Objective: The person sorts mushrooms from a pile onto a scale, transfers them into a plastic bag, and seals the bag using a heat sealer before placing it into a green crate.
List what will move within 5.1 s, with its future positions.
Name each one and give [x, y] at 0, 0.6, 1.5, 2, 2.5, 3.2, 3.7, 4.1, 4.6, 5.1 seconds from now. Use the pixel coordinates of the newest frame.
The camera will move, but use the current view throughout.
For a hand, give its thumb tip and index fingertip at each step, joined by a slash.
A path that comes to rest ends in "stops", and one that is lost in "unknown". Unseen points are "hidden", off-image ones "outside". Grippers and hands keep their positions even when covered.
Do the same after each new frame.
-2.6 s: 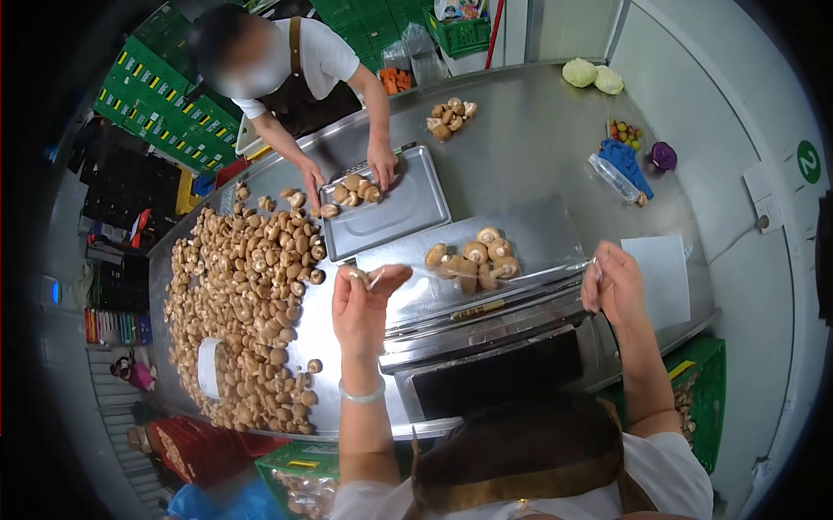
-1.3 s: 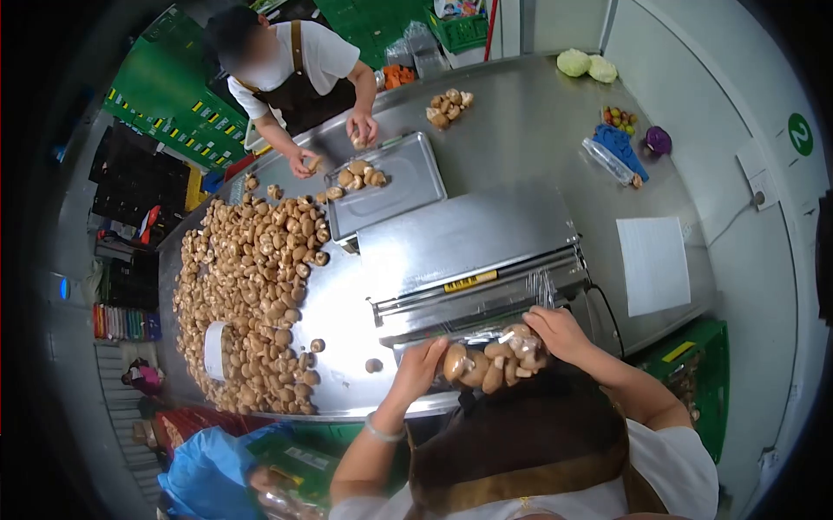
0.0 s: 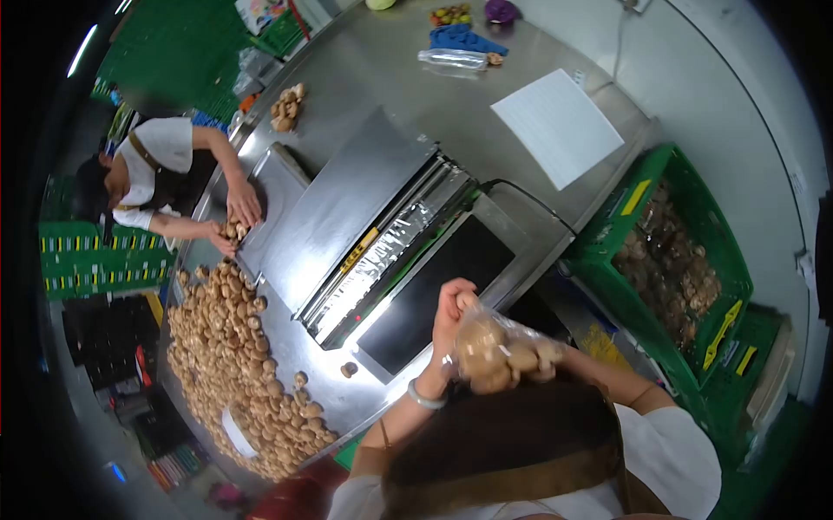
clear tray of mushrooms: [502, 355] [602, 288] hidden hidden hidden hidden hidden hidden hidden hidden
clear tray of mushrooms: [236, 231] [236, 231] [236, 231] [236, 231] [243, 212] [316, 225] [316, 225] [316, 228] [316, 274] [411, 311]
left hand: [482, 305]/[469, 285] [597, 298]/[595, 280] [344, 245]/[353, 234] [213, 239]/[212, 238] [227, 226]/[225, 226] [295, 297]/[292, 303] [254, 294]/[263, 303] [292, 231]/[296, 234] [291, 278]/[301, 279] [371, 317]/[375, 325]
right hand: [489, 349]/[475, 342] [641, 287]/[635, 243] [660, 160]/[664, 151] [272, 213]/[263, 191] [255, 204]/[245, 176] [391, 187]/[394, 162] [369, 147]/[378, 160] [334, 180]/[339, 172] [348, 242]/[357, 214] [436, 263]/[446, 255]

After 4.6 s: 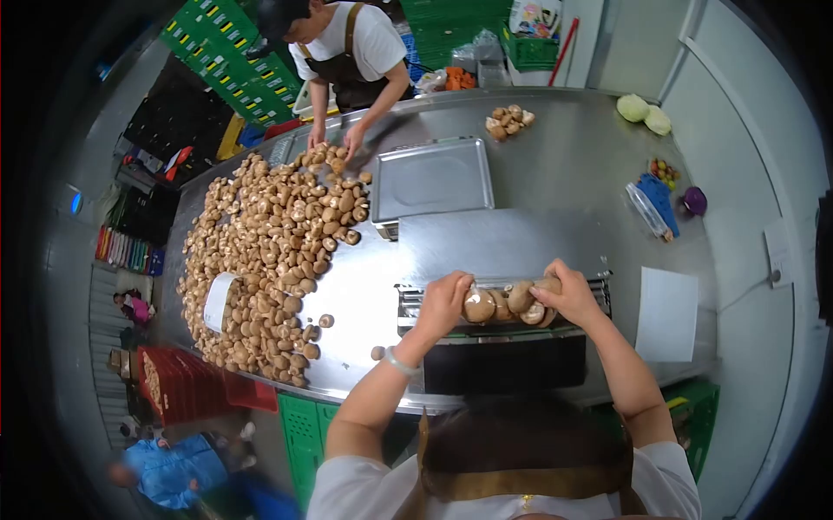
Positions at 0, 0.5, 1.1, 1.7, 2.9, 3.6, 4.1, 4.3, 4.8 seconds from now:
clear tray of mushrooms: [509, 303] [508, 370] [543, 391] [573, 484] [642, 462] hidden hidden hidden hidden
clear tray of mushrooms: hidden [399, 165] [399, 165] [399, 165] [399, 165] [399, 165] [419, 163] [451, 192] [492, 253]
left hand: [468, 278]/[468, 283] [469, 346]/[461, 352] [495, 358]/[501, 349] [583, 481]/[604, 472] [544, 405]/[555, 394] [375, 182]/[370, 168] [404, 181]/[400, 157] [435, 217]/[425, 181] [471, 286]/[479, 226]
right hand: [532, 296]/[549, 281] [546, 350]/[552, 349] [591, 390]/[595, 388] [574, 464]/[575, 457] [634, 455]/[641, 453] [456, 177]/[464, 164] [433, 158]/[445, 142] [472, 187]/[482, 165] [505, 251]/[518, 217]

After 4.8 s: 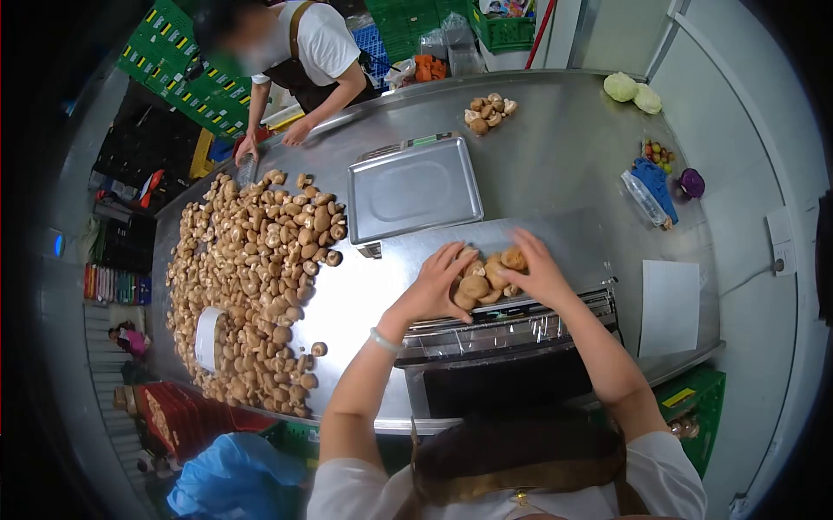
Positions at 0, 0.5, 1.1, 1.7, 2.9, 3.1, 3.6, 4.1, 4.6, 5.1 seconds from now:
clear tray of mushrooms: [488, 277] [489, 278] [487, 279] [499, 279] [504, 316] [514, 333] [510, 392] [535, 412] [550, 487] [394, 464]
left hand: [468, 316]/[471, 250] [477, 313]/[478, 254] [482, 314]/[478, 256] [423, 320]/[404, 309] [469, 290]/[469, 292] [470, 318]/[468, 319] [475, 374]/[466, 376] [476, 388]/[480, 382] [551, 476]/[567, 453] [362, 488]/[383, 464]
right hand: [502, 275]/[514, 234] [498, 285]/[506, 241] [498, 288]/[504, 243] [581, 298]/[593, 275] [539, 282]/[539, 280] [555, 301]/[557, 304] [550, 360]/[556, 361] [600, 402]/[605, 400] [549, 440]/[547, 426] [423, 490]/[415, 436]

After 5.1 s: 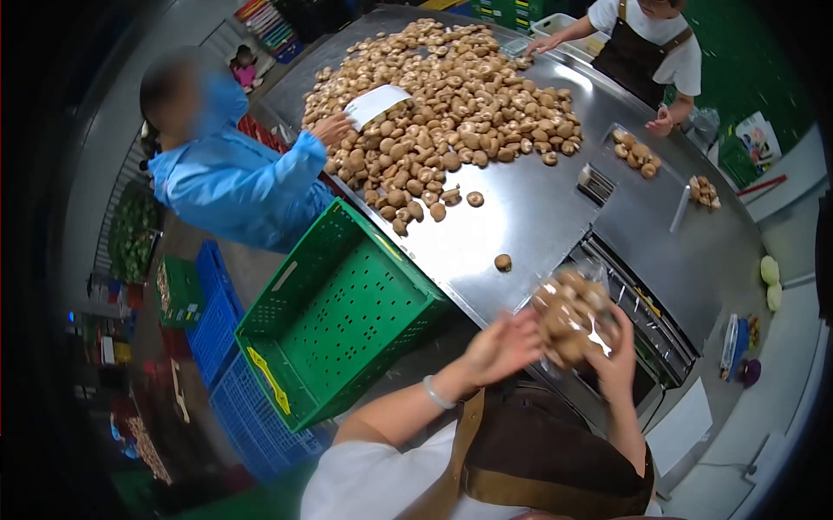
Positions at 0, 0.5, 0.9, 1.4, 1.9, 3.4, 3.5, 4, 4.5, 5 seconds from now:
clear tray of mushrooms: [573, 317] [382, 293] [395, 301] hidden hidden hidden hidden hidden hidden hidden
clear tray of mushrooms: [635, 152] [635, 152] [635, 152] [635, 152] [652, 159] [670, 275] [664, 281] [674, 315] [606, 360] [597, 389]
left hand: [510, 319]/[547, 313] [375, 283]/[380, 287] [375, 273]/[367, 276] [605, 132]/[598, 135] [643, 142]/[632, 137] [666, 229]/[663, 229] [659, 242]/[658, 238] [675, 269]/[660, 272] [603, 320]/[591, 315] [585, 335]/[596, 327]
right hand: [569, 362]/[600, 310] [511, 352]/[509, 340] [549, 356]/[549, 348] [694, 206]/[690, 207] [662, 165]/[677, 166] [702, 273]/[701, 275] [692, 277]/[693, 278] [699, 317]/[695, 327] [642, 366]/[635, 369] [628, 430]/[632, 431]

